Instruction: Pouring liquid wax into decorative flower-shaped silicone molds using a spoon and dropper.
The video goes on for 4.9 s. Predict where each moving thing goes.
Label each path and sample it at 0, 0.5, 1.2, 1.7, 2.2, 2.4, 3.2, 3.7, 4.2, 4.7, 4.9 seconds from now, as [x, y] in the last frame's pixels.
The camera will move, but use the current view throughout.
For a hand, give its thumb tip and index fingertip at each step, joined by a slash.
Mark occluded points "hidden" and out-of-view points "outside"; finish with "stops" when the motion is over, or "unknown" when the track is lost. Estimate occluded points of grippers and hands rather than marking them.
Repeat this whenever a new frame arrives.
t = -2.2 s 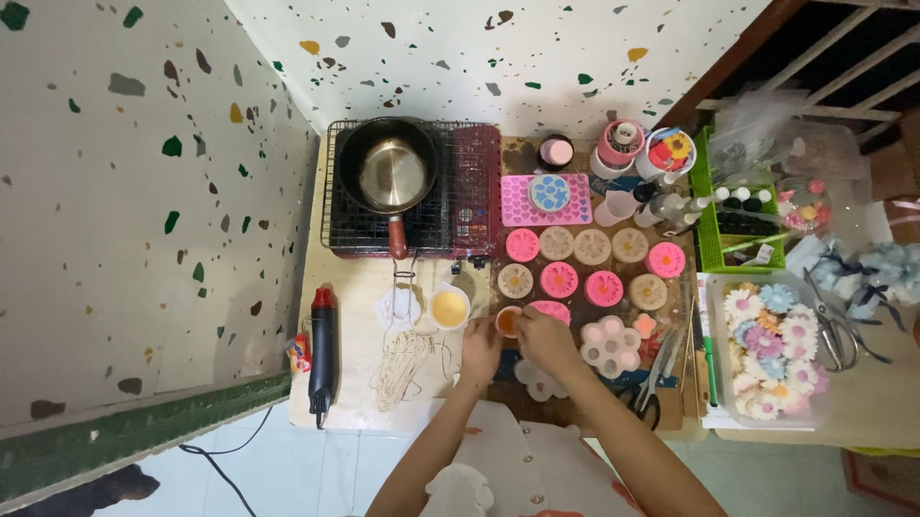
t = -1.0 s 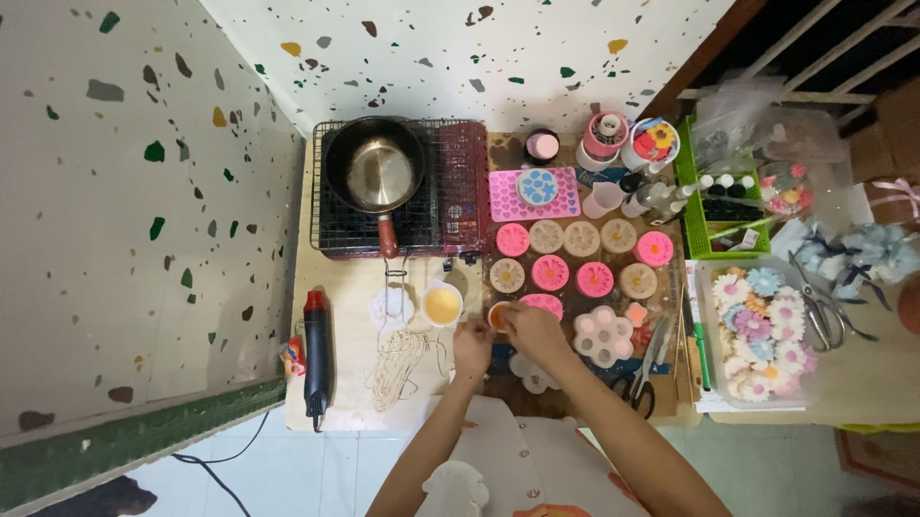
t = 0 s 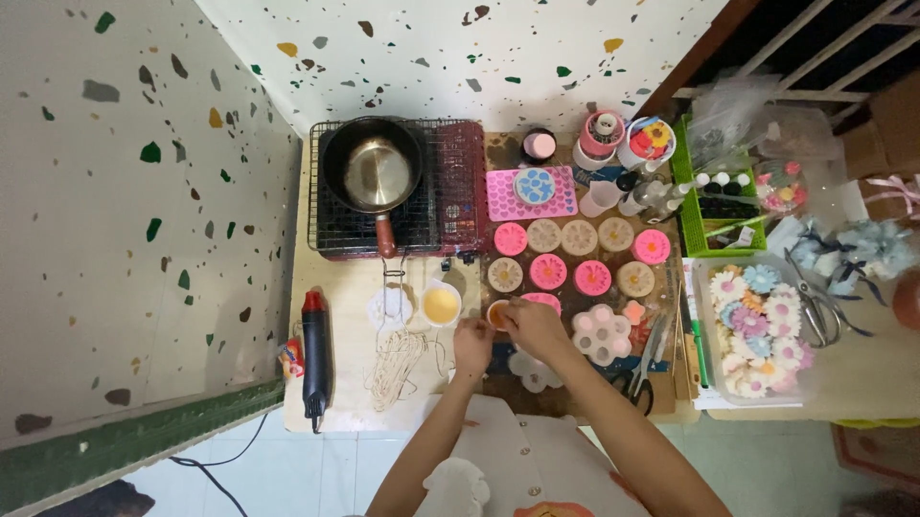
small metal spoon: [502, 316] [504, 317] [506, 319] [519, 338] [443, 301] [441, 305] hidden hidden hidden [434, 296] [435, 299]
left hand: [493, 326]/[487, 327] [493, 325]/[487, 326] [493, 325]/[487, 312] [488, 327]/[484, 321] [438, 329]/[428, 320] [434, 325]/[423, 315] [433, 324]/[423, 315] [430, 320]/[421, 311] [428, 324]/[416, 318] [428, 326]/[420, 321] [428, 328]/[425, 323]
right hand: [507, 324]/[507, 317] [508, 325]/[507, 319] [512, 332]/[511, 325] [535, 361]/[524, 342] [450, 307]/[449, 301] [435, 315]/[441, 314] [433, 316]/[439, 309] [433, 315]/[441, 310] [435, 315]/[440, 309] [437, 314]/[442, 311] [438, 308]/[439, 306]

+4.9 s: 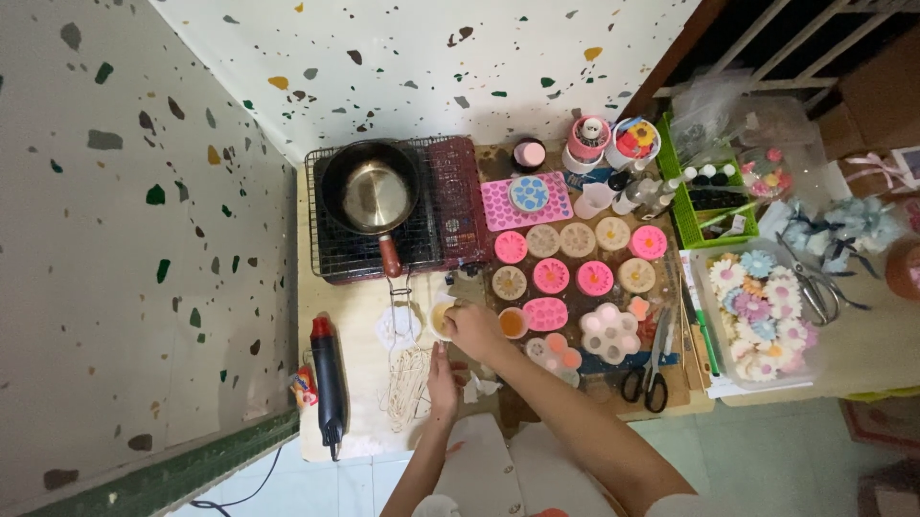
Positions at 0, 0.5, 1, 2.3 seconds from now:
left hand: [441, 347]/[436, 342] [476, 410]/[476, 418] [492, 463]/[469, 469] [489, 451]/[480, 438]
right hand: [450, 326]/[450, 324] [455, 338]/[448, 325] [454, 337]/[441, 326] [718, 359]/[708, 366]

